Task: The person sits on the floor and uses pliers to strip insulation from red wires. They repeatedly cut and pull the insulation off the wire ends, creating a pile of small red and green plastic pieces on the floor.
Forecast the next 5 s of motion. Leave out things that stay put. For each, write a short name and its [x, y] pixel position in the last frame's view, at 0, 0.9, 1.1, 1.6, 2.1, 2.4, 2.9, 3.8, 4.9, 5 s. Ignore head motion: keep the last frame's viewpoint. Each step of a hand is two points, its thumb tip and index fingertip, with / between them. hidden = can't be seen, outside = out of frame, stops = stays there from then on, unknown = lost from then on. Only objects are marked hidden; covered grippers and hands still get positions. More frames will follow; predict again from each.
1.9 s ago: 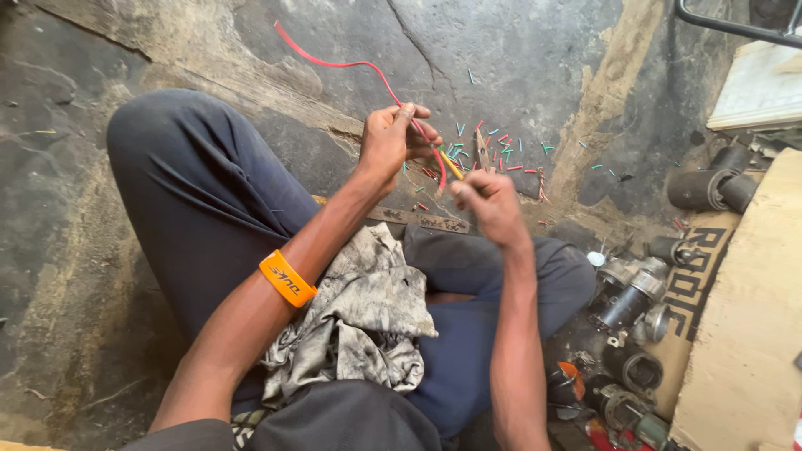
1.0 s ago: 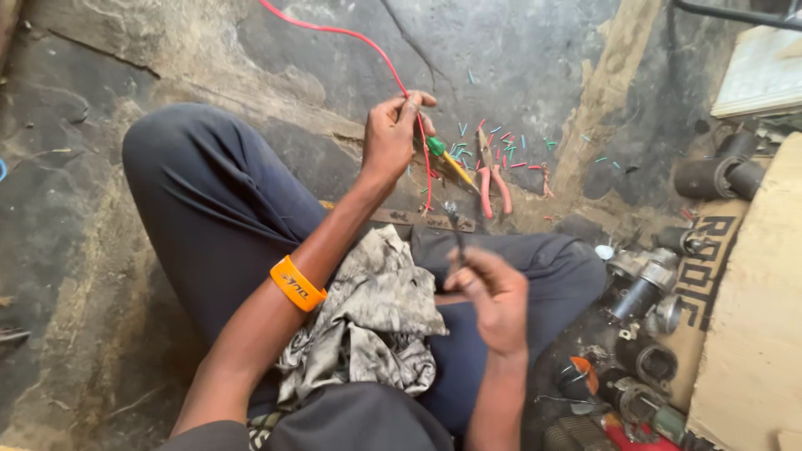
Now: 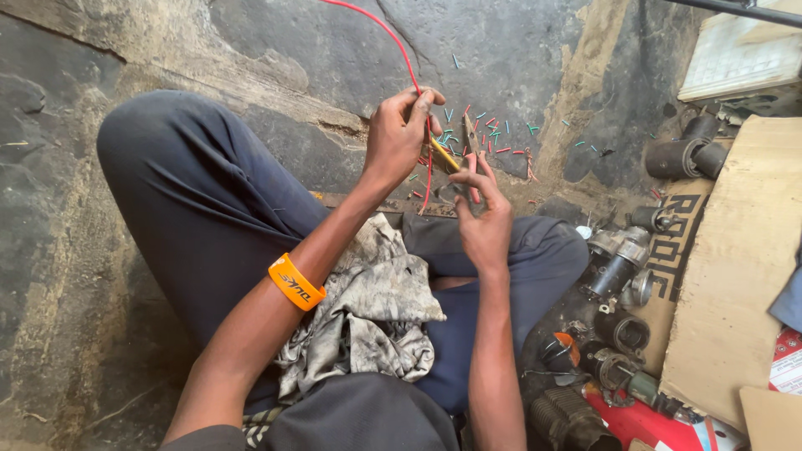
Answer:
long red wire: [409, 63] [397, 89] [392, 77] [409, 67] [454, 70] [397, 62] [398, 70] [453, 110] [475, 124] [475, 122]
left hand: [432, 93]/[443, 104] [415, 112]/[432, 118] [400, 95]/[412, 108] [408, 91]/[416, 111] [434, 105]/[439, 122] [399, 75]/[423, 93] [403, 78]/[426, 94] [444, 193]/[445, 181] [446, 191]/[438, 182] [452, 174]/[438, 184]
right hand: [460, 201]/[457, 178] [486, 170]/[453, 178] [465, 163]/[440, 188] [455, 188]/[437, 216] [471, 194]/[450, 215] [430, 217]/[429, 185] [404, 192]/[403, 182] [447, 185]/[442, 184] stops

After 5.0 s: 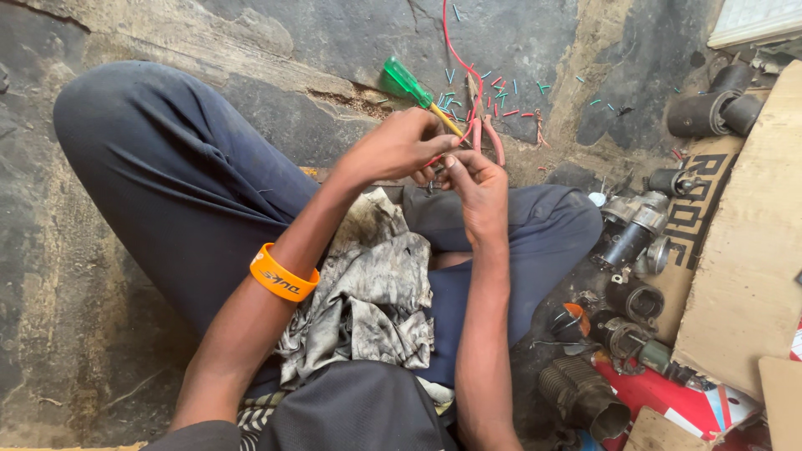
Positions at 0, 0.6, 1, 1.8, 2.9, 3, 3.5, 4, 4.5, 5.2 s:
long red wire: [479, 83] [442, 45] [473, 39] [461, 67] [505, 83] [503, 86] [490, 63] [516, 90] [511, 83] [515, 63]
left hand: [454, 144]/[439, 155] [450, 114]/[437, 130] [458, 116]/[443, 124] [456, 127]/[442, 142] [459, 118]/[454, 135] [468, 131]/[459, 143] [457, 121]/[450, 128] [465, 141]/[449, 154] [452, 115]/[440, 129] [447, 101]/[412, 125]
right hand: [450, 161]/[444, 159] [459, 157]/[452, 151] [468, 139]/[441, 144] [449, 150]/[453, 150] [452, 151]/[449, 151] [449, 151]/[448, 151] [451, 147]/[450, 149] [500, 131]/[482, 126] [510, 129]/[497, 145] [503, 135]/[481, 158]

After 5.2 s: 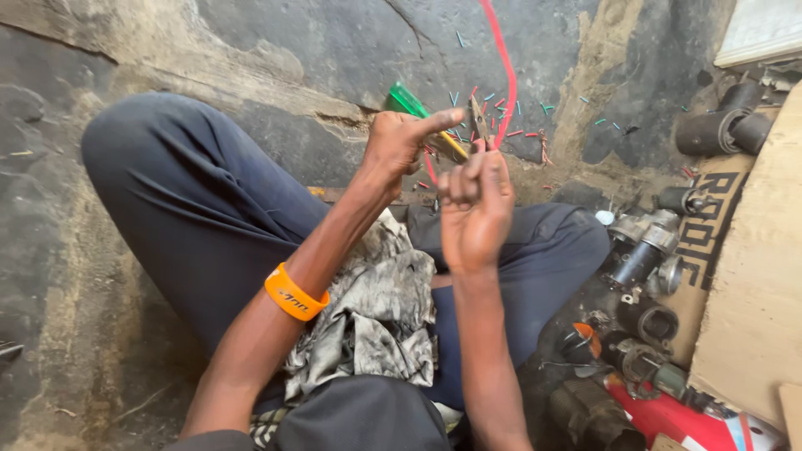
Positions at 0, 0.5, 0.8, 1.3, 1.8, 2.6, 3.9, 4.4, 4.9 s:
long red wire: [511, 90] [492, 92] [558, 100] [413, 145] [457, 112] [434, 190] [423, 194] [420, 186] [421, 184]
red-handled pliers: [480, 129] [480, 129] [480, 129] [480, 129] [487, 143] [455, 139] [450, 144] [471, 147] [501, 138]
left hand: [449, 124]/[414, 147] [431, 117]/[412, 145] [433, 104]/[407, 106] [438, 113]/[445, 113] [438, 116]/[439, 112] [444, 129]/[439, 127] [451, 155]/[448, 154] [434, 120]/[442, 114] [412, 110]/[414, 105]
right hand: [501, 158]/[480, 180] [491, 170]/[472, 179] [497, 163]/[470, 156] [480, 166]/[492, 139] [485, 158]/[488, 153] [451, 171]/[443, 152] [438, 169]/[447, 169] [464, 150]/[457, 167] [502, 138]/[487, 132]

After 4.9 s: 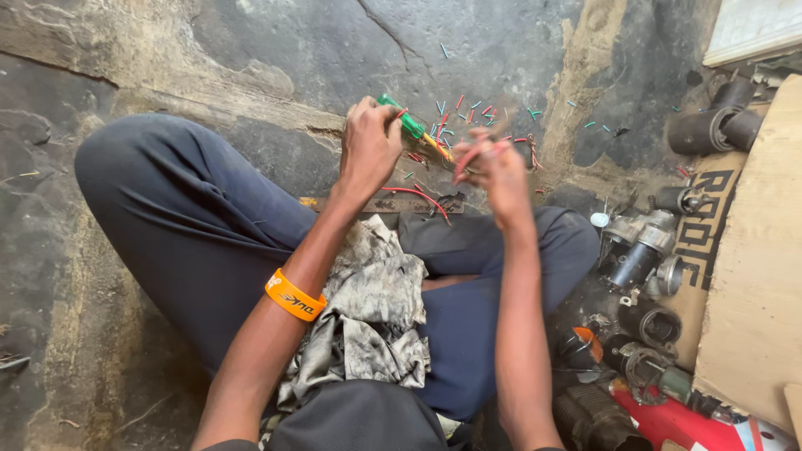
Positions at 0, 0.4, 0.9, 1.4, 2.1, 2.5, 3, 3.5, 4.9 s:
long red wire: [407, 190] [413, 196] [410, 196] [405, 196] [403, 146] [403, 146] [403, 146] [403, 146] [447, 99]
red-handled pliers: [486, 144] [500, 142] [496, 141] [470, 149] [475, 146] stops
dirty grey rag: [363, 311] [363, 311] [363, 311] [363, 311] [372, 305] [374, 308] [350, 322] [366, 315] [340, 326]
left hand: [396, 119]/[399, 115] [406, 129]/[407, 128] [414, 133]/[415, 127] [409, 139]/[396, 110] [391, 302]/[395, 282] [364, 261]/[368, 254] [424, 277]/[404, 223] [367, 343]/[375, 318] [410, 113]/[427, 84]
right hand: [486, 144]/[473, 138] [504, 137]/[487, 133] [493, 140]/[479, 135] [464, 159]/[461, 158] [467, 168]/[484, 137] [459, 175]/[466, 162] [418, 288]/[396, 265] [391, 255]/[374, 247] [465, 174]/[482, 144]

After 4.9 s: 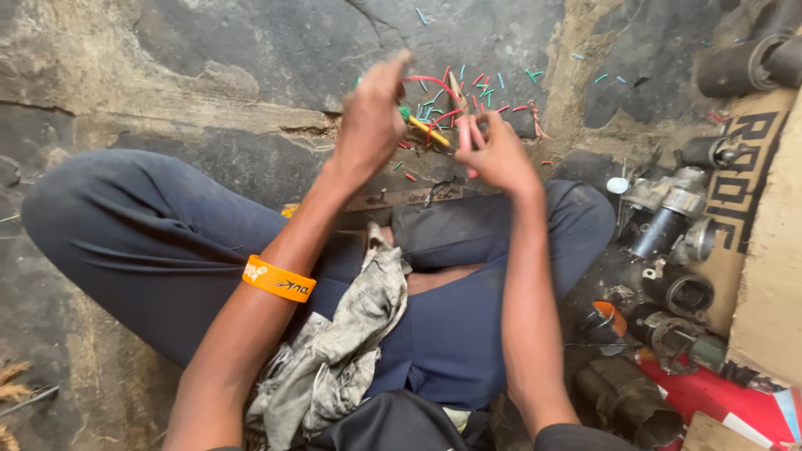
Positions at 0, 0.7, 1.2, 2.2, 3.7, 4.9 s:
long red wire: [426, 79] [399, 56] [404, 68] [380, 185] [372, 180] [363, 180]
red-handled pliers: [465, 119] [453, 115] [439, 117] [435, 104] stops
left hand: [387, 100]/[402, 64] [388, 58]/[390, 66] [397, 69]/[399, 78] [419, 86]/[412, 92] [422, 93]/[425, 96] [422, 92]/[427, 99]
right hand: [459, 157]/[477, 118] [455, 131]/[440, 121] [438, 138]/[427, 128] [431, 126]/[428, 95] [437, 120]/[440, 78] [429, 122]/[431, 87]

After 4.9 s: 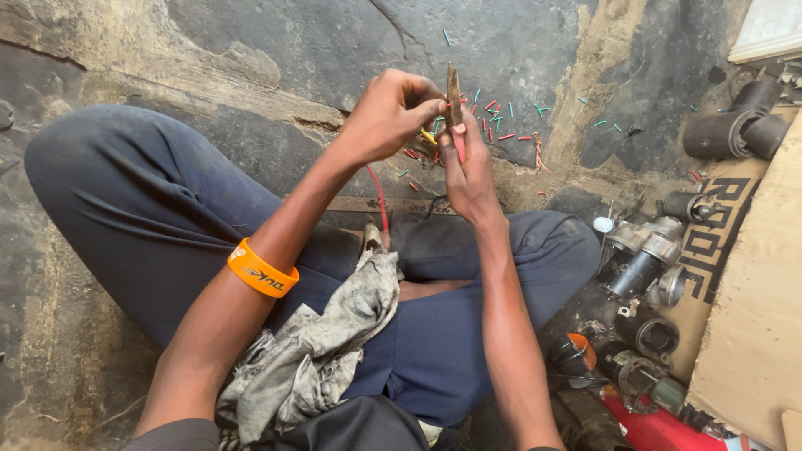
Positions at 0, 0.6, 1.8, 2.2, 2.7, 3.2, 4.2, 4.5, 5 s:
long red wire: [375, 179] [369, 190] [328, 118] [335, 143] [363, 202] [330, 143] [304, 127] [301, 133] [314, 103]
left hand: [445, 104]/[447, 113] [437, 106]/[434, 110] [446, 111]/[438, 109] [438, 107]/[438, 119] [441, 109]/[433, 111] [435, 107]/[436, 119] [439, 104]/[429, 122] [436, 110]/[431, 128] [442, 111]/[430, 109]
right hand: [445, 135]/[452, 103] [441, 139]/[435, 116] [439, 138]/[435, 122] [440, 134]/[436, 117] [438, 136]/[431, 121] [440, 141]/[436, 118] stops

